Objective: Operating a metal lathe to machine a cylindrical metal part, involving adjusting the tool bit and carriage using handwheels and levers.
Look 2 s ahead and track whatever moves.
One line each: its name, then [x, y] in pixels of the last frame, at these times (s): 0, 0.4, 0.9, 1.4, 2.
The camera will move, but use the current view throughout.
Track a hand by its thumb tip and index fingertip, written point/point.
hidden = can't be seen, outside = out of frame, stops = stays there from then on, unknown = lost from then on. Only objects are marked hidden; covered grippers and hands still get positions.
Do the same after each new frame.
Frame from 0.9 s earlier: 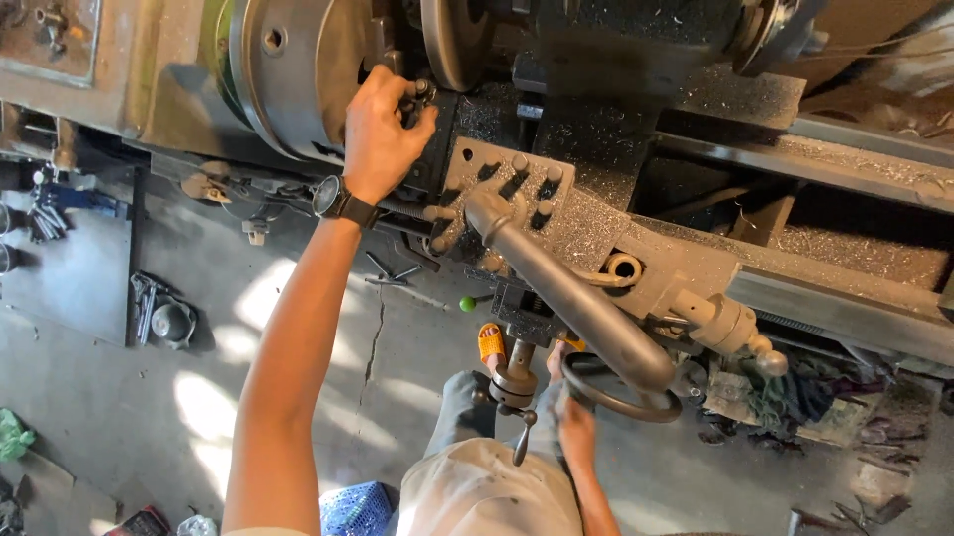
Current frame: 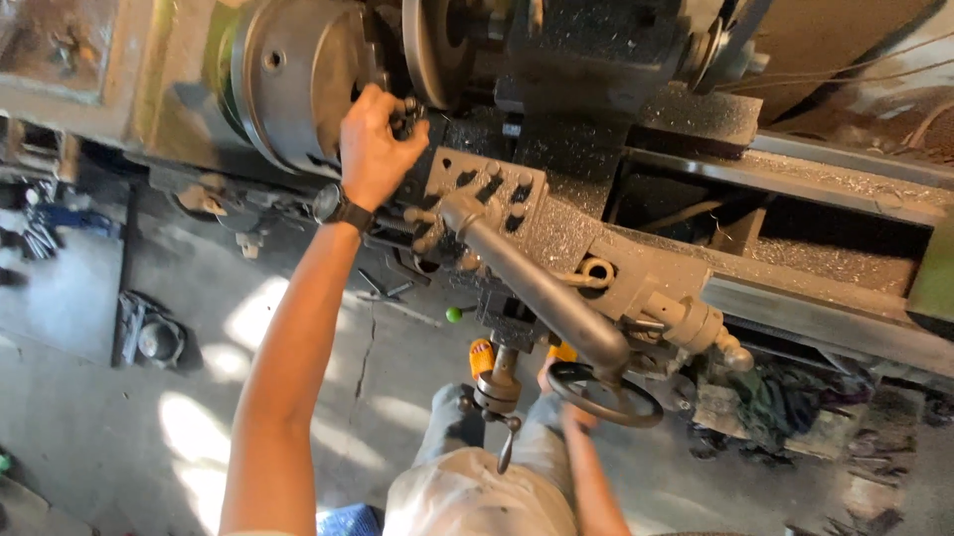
small metal workpiece: [407, 113] [408, 111] [413, 105] [380, 147] [337, 245]
large carriage handwheel: [604, 393] [617, 398] [636, 399] [655, 403] [681, 410]
lathe carriage with tool post: [546, 243] [565, 244] [595, 245] [626, 251] [699, 249]
left hand: [423, 123]/[404, 122] [418, 125]/[404, 101] [409, 116]/[405, 130] [391, 163]/[382, 173] [348, 248]/[337, 257]
right hand: [585, 392]/[584, 395] [585, 420]/[595, 430] [577, 429]/[582, 437] [647, 450]/[656, 476] [665, 453]/[660, 462]

